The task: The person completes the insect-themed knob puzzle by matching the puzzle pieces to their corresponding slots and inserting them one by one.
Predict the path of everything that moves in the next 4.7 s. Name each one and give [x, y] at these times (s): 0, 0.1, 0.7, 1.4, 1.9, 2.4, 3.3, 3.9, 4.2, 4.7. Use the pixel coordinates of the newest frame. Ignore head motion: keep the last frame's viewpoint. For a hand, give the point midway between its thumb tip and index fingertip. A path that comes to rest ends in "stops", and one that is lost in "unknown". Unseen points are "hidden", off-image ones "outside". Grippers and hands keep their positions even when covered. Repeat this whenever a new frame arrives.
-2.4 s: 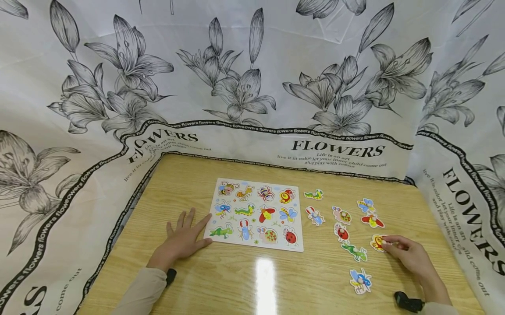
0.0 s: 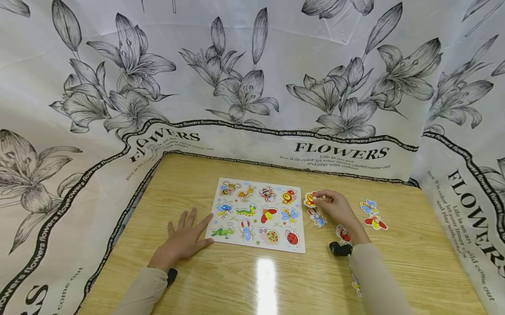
yellow and red bee puzzle piece: [311, 200] [307, 198] [290, 196] stops
right hand: [320, 197] [315, 195] [298, 192] [295, 194] [296, 195] [296, 194] [315, 193] [350, 200] [364, 216] [370, 251]

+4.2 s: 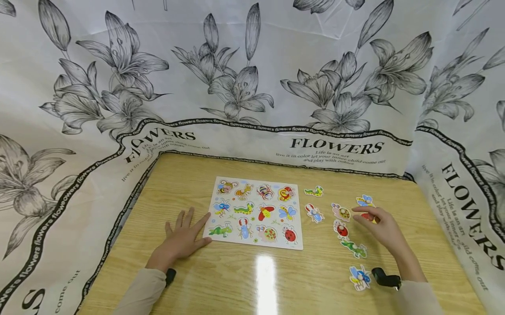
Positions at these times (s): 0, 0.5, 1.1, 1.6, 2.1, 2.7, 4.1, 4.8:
blue dragonfly puzzle piece: [360, 278] [360, 278] [360, 278] [360, 278] [358, 278] [340, 260] [253, 208] [223, 205]
right hand: [359, 212] [366, 246] [367, 270] [366, 274] [364, 275] [344, 258] [258, 209] [230, 205]

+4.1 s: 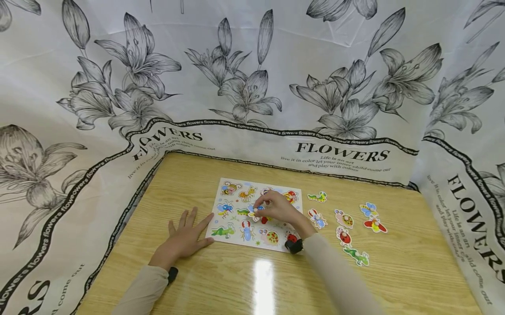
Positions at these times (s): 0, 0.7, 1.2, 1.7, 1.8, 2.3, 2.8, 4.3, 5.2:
blue dragonfly puzzle piece: [257, 210] [227, 207] stops
right hand: [262, 211] [234, 207] [231, 209] [230, 210] [230, 210] [229, 204] [243, 199] [323, 187] [323, 196]

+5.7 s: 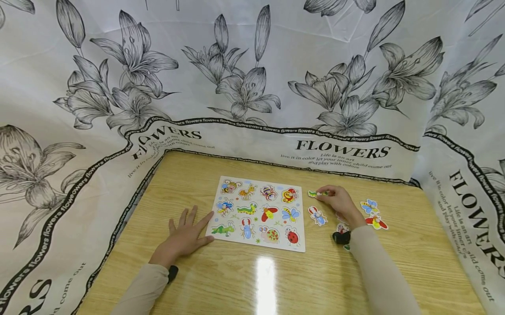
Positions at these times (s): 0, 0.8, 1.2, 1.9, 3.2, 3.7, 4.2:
green caterpillar puzzle piece: [319, 193] [298, 196] [282, 199] [250, 206] stops
right hand: [323, 194] [306, 197] [291, 199] [256, 205] [252, 208] [252, 208] [259, 200]

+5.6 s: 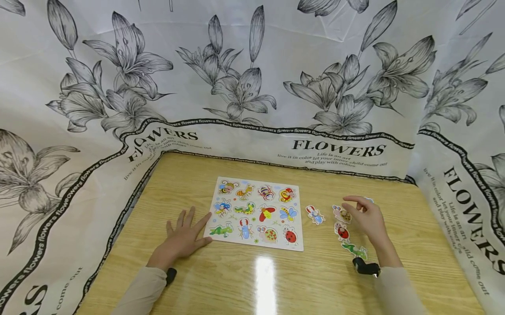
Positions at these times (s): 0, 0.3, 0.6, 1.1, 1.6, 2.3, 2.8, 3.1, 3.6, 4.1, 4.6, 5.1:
red-winged yellow firefly puzzle piece: [372, 219] [372, 219] [372, 219] [372, 219] [372, 218] [372, 219] [371, 217] [363, 213] [343, 209] [319, 206] [298, 205] [281, 208]
right hand: [349, 201] [367, 202] [381, 207] [379, 215] [378, 217] [378, 218] [377, 215] [368, 211] [349, 206] [326, 203] [305, 203] [288, 205]

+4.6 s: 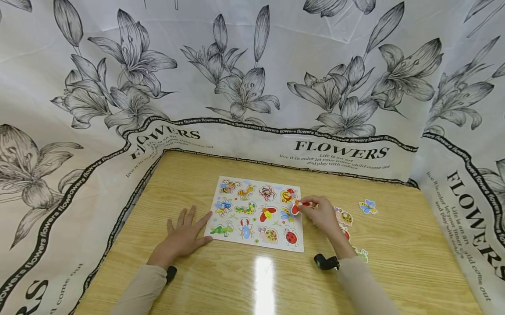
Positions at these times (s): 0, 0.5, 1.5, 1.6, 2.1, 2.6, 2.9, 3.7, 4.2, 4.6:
red-winged yellow firefly puzzle piece: [300, 207] [283, 209] [269, 213] stops
right hand: [306, 204] [289, 206] [274, 210] [274, 210] [273, 210] [273, 210] [277, 205] [299, 199] [334, 195] [362, 193]

